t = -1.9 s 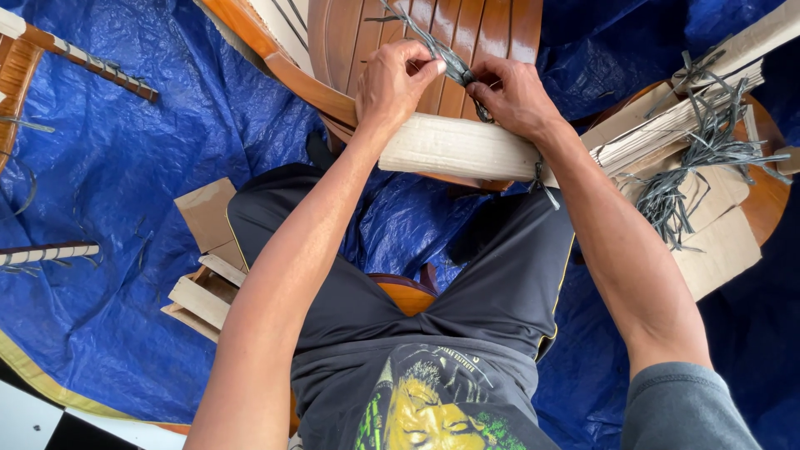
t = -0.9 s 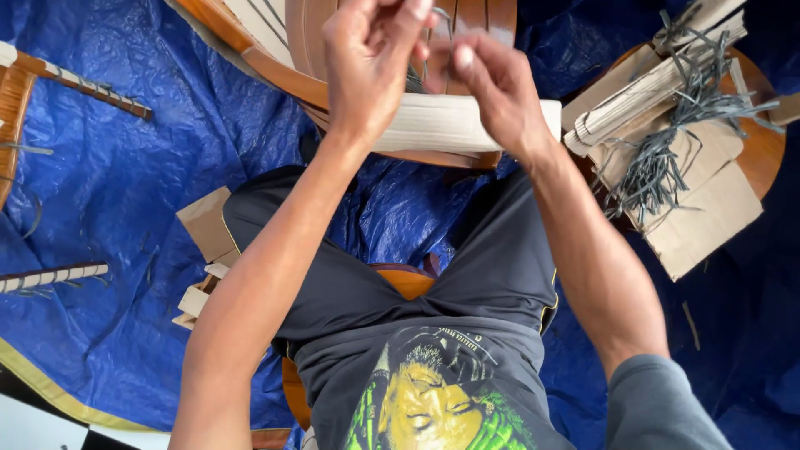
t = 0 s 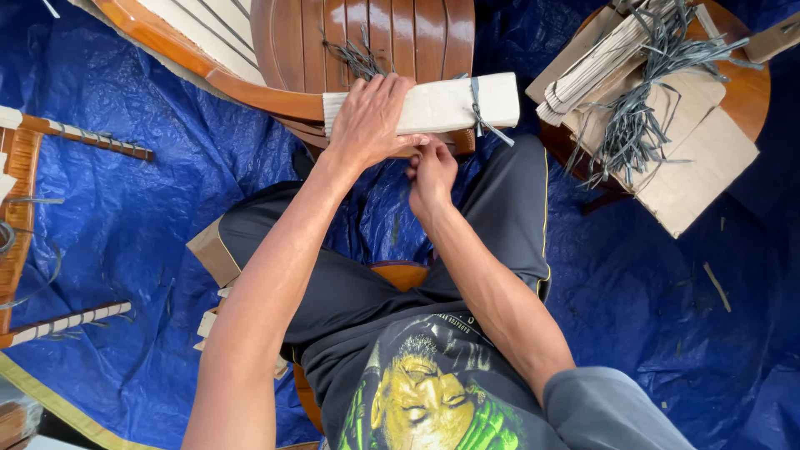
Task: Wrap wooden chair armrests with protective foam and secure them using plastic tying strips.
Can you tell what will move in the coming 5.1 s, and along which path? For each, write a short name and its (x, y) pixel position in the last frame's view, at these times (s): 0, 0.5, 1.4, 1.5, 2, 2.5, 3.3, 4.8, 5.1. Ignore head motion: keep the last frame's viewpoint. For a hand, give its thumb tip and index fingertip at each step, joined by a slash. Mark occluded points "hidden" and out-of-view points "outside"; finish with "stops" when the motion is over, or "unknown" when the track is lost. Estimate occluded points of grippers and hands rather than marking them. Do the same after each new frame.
grey plastic tying strip: (422, 153) (400, 162) (434, 135) (436, 134) (432, 106) (428, 109) (438, 103) (434, 109) (444, 111)
left hand: (428, 147)/(404, 87) (428, 79)/(399, 110) (443, 52)/(437, 50) (438, 59)/(432, 57) (426, 110)/(425, 104) (419, 128)/(425, 114) (426, 136)/(415, 115) (420, 137)/(424, 139) (438, 142)/(434, 148)
right hand: (428, 136)/(420, 137) (421, 123)/(425, 122) (441, 151)/(438, 145) (445, 149)/(441, 138) (449, 145)/(439, 123) (447, 139)/(440, 129) (449, 115)/(443, 107) (460, 105)/(466, 99) (450, 86)/(463, 88)

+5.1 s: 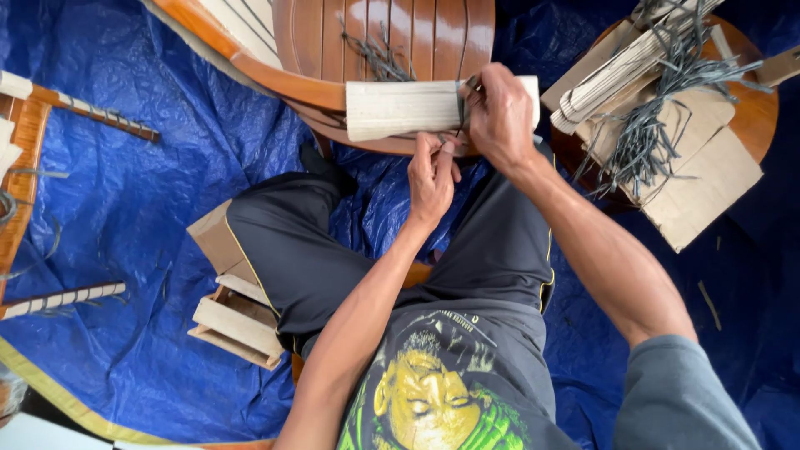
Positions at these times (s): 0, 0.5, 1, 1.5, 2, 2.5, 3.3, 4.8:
left hand: (451, 144)/(447, 150) (446, 142)/(442, 148) (442, 147)/(439, 152) (450, 103)/(444, 103) (455, 136)/(446, 134) (447, 124)/(446, 91) (448, 123)/(437, 95) (421, 93)/(420, 85)
right hand: (466, 88)/(479, 91) (453, 120)/(461, 108) (455, 116)/(462, 112) (456, 120)/(454, 112) (452, 115)/(458, 115) (457, 123)/(457, 120) (459, 130)/(461, 114) (486, 85)/(489, 87)

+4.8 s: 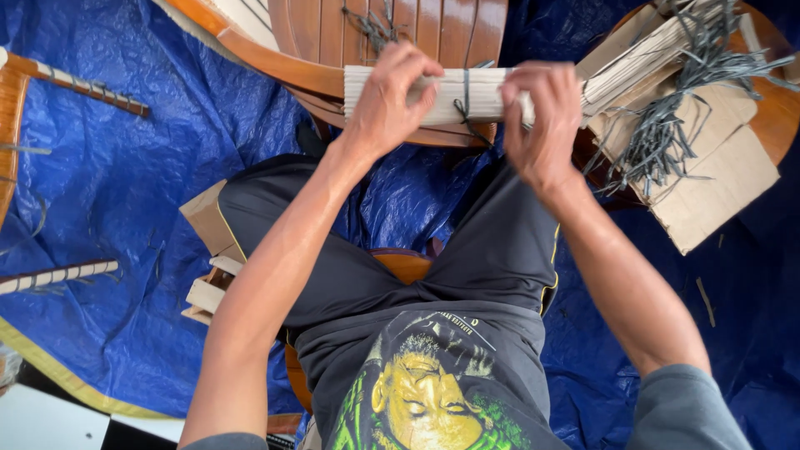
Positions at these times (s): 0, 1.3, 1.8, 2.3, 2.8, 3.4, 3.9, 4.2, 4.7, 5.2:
small bundle of grey plastic tying strips: (376, 30) (426, 45) outside outside (468, 5) outside outside outside (374, 1) (374, 1)
grey plastic tying strip: hidden hidden hidden hidden hidden outside outside (528, 6) (516, 15) outside
left hand: (436, 87)/(435, 79) (430, 64)/(436, 59) outside (458, 16)/(462, 3) (457, 42)/(468, 29) outside outside (365, 1)/outside (499, 50)/(504, 24) outside
right hand: (507, 85)/(511, 86) (493, 11)/(497, 26) outside outside outside outside outside outside outside outside

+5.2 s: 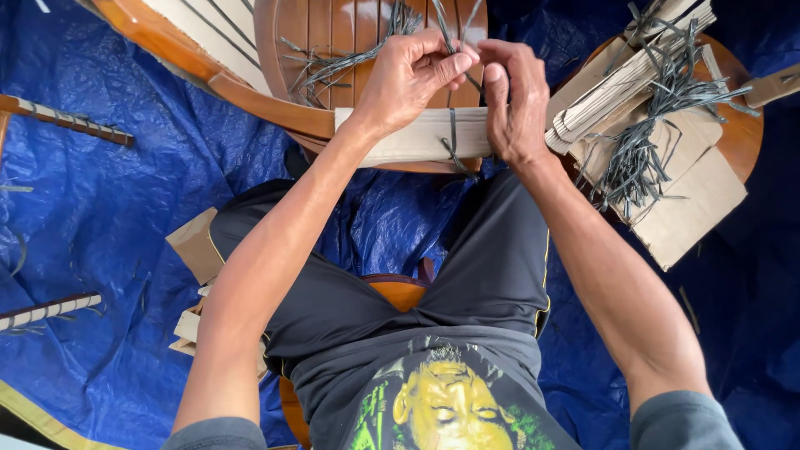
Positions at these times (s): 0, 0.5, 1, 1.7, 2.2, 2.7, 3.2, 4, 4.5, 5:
grey plastic tying strip: (458, 44) (454, 222) (440, 89) (427, 72) (423, 129) (417, 147) (421, 150) (438, 132) (426, 137) (423, 129)
left hand: (471, 64)/(474, 65) (438, 161)/(430, 105) (438, 171)/(427, 104) (430, 99)/(417, 103) (421, 109)/(420, 100) (422, 151)/(434, 128) (421, 157)/(425, 145) (423, 183)/(425, 172) (426, 142)/(422, 135) (417, 150)/(405, 145)
right hand: (491, 58)/(488, 43) (450, 234)/(442, 238) (418, 147)/(414, 140) (420, 145)/(411, 153) (422, 180)/(414, 182) (434, 142)/(439, 151) (433, 127)/(418, 112) (445, 81)/(451, 89) (430, 145)/(423, 135) (423, 134)/(428, 137)

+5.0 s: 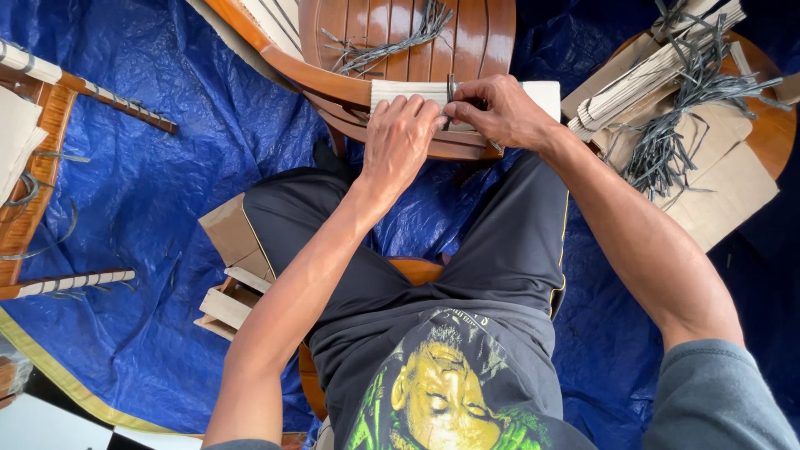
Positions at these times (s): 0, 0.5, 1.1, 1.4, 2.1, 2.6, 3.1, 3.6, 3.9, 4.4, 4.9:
grey plastic tying strip: (449, 103) (446, 124) (456, 123) (458, 113) (454, 119) (456, 122) (445, 116) (445, 123) (447, 121) (449, 118) (448, 114)
left hand: (443, 122)/(431, 116) (425, 109)/(429, 109) (447, 131)/(443, 126) (445, 124)/(441, 134) (427, 140)/(430, 141) (427, 156)/(428, 157) (430, 155)/(435, 157) (446, 121)/(446, 106) (435, 117)/(444, 110) (443, 114)/(441, 108) (439, 123)/(443, 112)
right hand: (449, 109)/(453, 114) (449, 118)/(455, 113) (466, 139)/(463, 125) (462, 143)/(455, 127) (464, 129)/(472, 127) (458, 107)/(467, 106) (446, 149)/(446, 137) (443, 145)/(444, 137) (445, 146)/(446, 139) (454, 140)/(453, 136) (460, 132)/(457, 129)

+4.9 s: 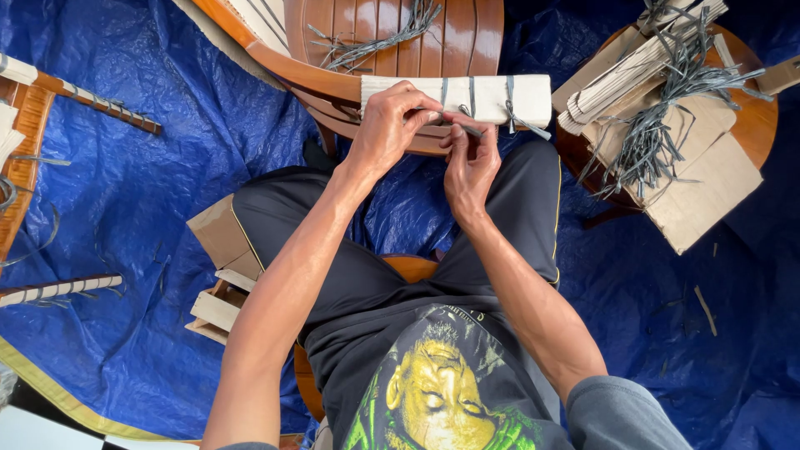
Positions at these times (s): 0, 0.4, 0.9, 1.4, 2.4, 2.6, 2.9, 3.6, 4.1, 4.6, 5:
small bundle of grey plastic tying strips: (382, 42) (382, 42) (382, 42) (382, 42) (382, 42) (382, 42) (382, 42) (382, 42) (382, 42) (367, 46) outside
left hand: (435, 117)/(440, 106) (435, 122)/(438, 115) (423, 116)/(423, 109) (429, 102)/(439, 99) (439, 112)/(431, 106) (441, 103)/(449, 100) (439, 111)/(443, 106) (330, 158)/(329, 149) (272, 181)/(268, 179) (273, 171)/(270, 173) (277, 176)/(280, 177)
right hand: (457, 126)/(454, 123) (444, 111)/(444, 111) (439, 104)/(445, 108) (442, 109)/(447, 114) (445, 122)/(454, 112) (449, 125)/(457, 112) (450, 122)/(456, 114) (479, 50)/(481, 50) (389, 49)/(394, 49) (388, 61)/(381, 58) outside

